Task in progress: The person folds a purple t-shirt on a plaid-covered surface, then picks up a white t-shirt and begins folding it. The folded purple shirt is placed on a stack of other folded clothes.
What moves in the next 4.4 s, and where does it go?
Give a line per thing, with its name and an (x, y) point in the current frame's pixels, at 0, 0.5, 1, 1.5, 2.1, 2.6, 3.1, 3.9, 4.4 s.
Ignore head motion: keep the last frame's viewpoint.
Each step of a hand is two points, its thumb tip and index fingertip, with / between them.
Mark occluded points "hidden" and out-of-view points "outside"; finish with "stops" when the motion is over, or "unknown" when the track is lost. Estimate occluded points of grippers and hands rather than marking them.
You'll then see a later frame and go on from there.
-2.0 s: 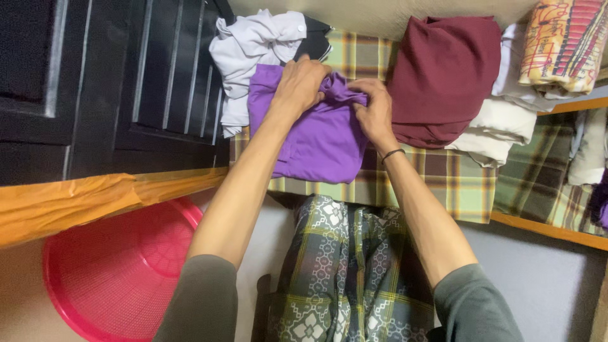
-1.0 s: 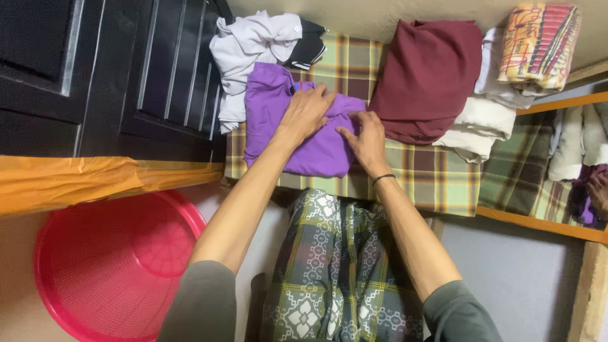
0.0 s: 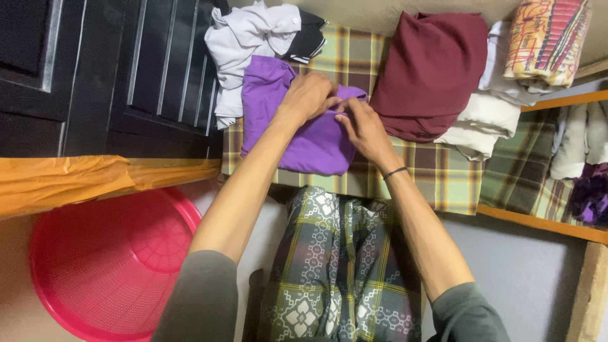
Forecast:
left hand: (339, 100)/(332, 92) (330, 94)/(327, 92) (326, 97)/(331, 81) (302, 133)/(296, 103) (299, 132)/(298, 105) (299, 133)/(298, 106) (296, 134)/(296, 105) (279, 135)/(280, 119) (262, 118)/(255, 118)
right hand: (337, 116)/(343, 108) (345, 94)/(351, 91) (344, 97)/(348, 75) (325, 122)/(328, 93) (357, 173)/(344, 159) (366, 176)/(359, 163) (311, 141)/(313, 112) (288, 120)/(297, 91) (283, 124)/(289, 95)

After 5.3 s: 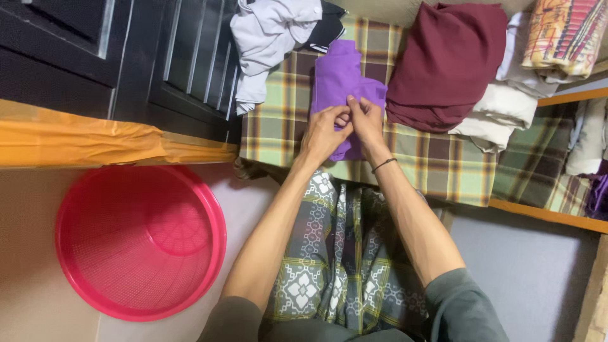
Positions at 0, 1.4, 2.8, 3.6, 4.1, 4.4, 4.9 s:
purple t-shirt: (346, 103) (347, 106) (343, 120) (350, 124) (355, 111) (354, 113) (350, 114)
left hand: (349, 125)/(347, 110) (322, 133)/(339, 94) (323, 110)/(305, 112) (322, 117)/(321, 112) (336, 74)/(329, 80) (334, 77)/(328, 79) (324, 84)/(318, 74)
right hand: (349, 96)/(347, 107) (344, 139)/(355, 111) (374, 128)/(393, 106) (381, 121)/(383, 122) (405, 79)/(403, 102) (398, 74)/(401, 86) (386, 90)/(387, 86)

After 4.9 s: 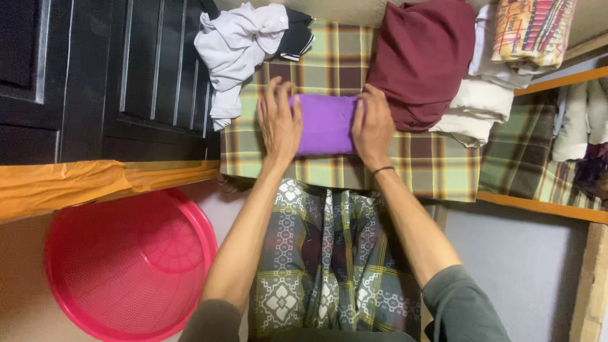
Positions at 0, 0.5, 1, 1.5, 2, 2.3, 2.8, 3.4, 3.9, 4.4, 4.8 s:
purple t-shirt: (325, 124) (327, 125) (330, 129) (328, 139) (323, 141) (323, 145) (323, 145) (325, 142) (328, 141) (331, 139) (326, 138)
left hand: (296, 96)/(289, 87) (322, 123)/(317, 97) (320, 127)/(287, 106) (297, 113)/(303, 125) (290, 117)/(287, 122) (307, 123)/(303, 105) (317, 128)/(310, 106) (315, 124)/(312, 106) (373, 134)/(368, 126) (373, 153)/(374, 138) (371, 139)/(370, 131)
right hand: (359, 98)/(360, 93) (332, 129)/(339, 100) (352, 138)/(371, 118) (361, 130)/(361, 127) (360, 128)/(358, 127) (350, 125)/(354, 111) (329, 143)/(336, 117) (374, 152)/(375, 151) (373, 157)/(374, 156) (375, 162)/(378, 156) (369, 168)/(379, 164)

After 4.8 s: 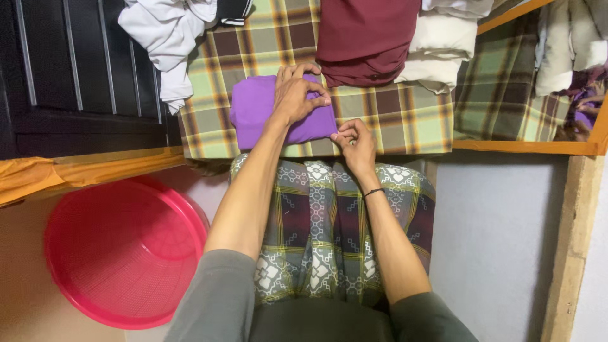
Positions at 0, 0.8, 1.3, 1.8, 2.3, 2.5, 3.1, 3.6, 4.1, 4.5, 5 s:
purple t-shirt: (283, 110) (282, 111) (283, 110) (281, 112) (277, 117) (281, 118) (265, 70) (272, 95) stops
left hand: (328, 105)/(327, 96) (328, 105)/(327, 96) (328, 104)/(327, 95) (326, 105)/(324, 95) (300, 98)/(296, 76) (257, 110)/(231, 89) (242, 91)/(232, 68) (232, 134)/(247, 117) (253, 110)/(243, 122) (236, 118)/(235, 115) (244, 121)/(238, 120)
right hand: (333, 136)/(342, 130) (329, 132)/(333, 133) (317, 129)/(329, 134) (315, 131)/(324, 136) (300, 127)/(311, 123) (305, 111)/(320, 96) (292, 83)/(293, 66) (321, 125)/(302, 103) (311, 97)/(326, 94) (327, 103)/(341, 93) (327, 101)/(333, 95)

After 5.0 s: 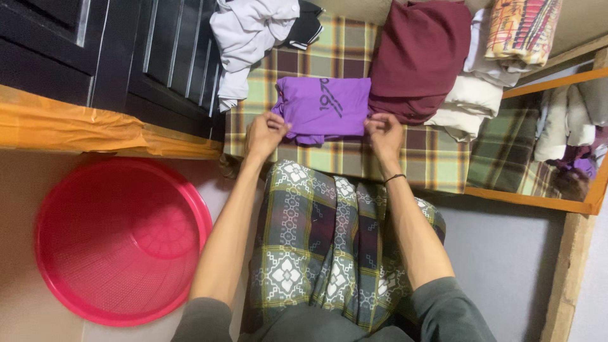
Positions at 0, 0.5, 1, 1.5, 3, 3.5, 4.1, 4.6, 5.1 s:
left hand: (289, 127)/(283, 124) (287, 98)/(284, 103) (276, 94)/(270, 95) (264, 82)/(270, 100) (274, 92)/(261, 89) (314, 140)/(323, 120) (313, 135)/(318, 133) (315, 109)/(316, 102) (305, 107)/(298, 81)
right hand: (367, 123)/(373, 119) (367, 102)/(367, 109) (367, 98)/(371, 108) (364, 92)/(366, 104) (363, 99)/(371, 97) (340, 138)/(338, 126) (340, 142)/(336, 135) (338, 111)/(341, 111) (317, 107)/(320, 84)

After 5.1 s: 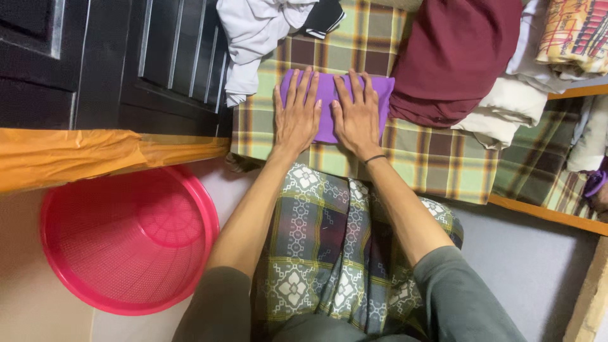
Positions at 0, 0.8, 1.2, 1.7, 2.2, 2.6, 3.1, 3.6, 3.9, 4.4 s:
left hand: (320, 103)/(314, 74) (330, 119)/(308, 74) (314, 106)/(309, 76) (317, 108)/(311, 78) (288, 81)/(285, 85) (287, 69)/(286, 70) (284, 65)/(262, 61) (284, 79)/(273, 87) (282, 108)/(276, 104) (300, 150)/(283, 121)
right hand: (334, 104)/(338, 78) (365, 116)/(380, 93) (319, 105)/(317, 78) (348, 111)/(366, 85) (307, 94)/(306, 73) (310, 94)/(309, 73) (311, 95)/(312, 74) (312, 96)/(312, 73) (302, 115)/(297, 90) (311, 151)/(312, 132)

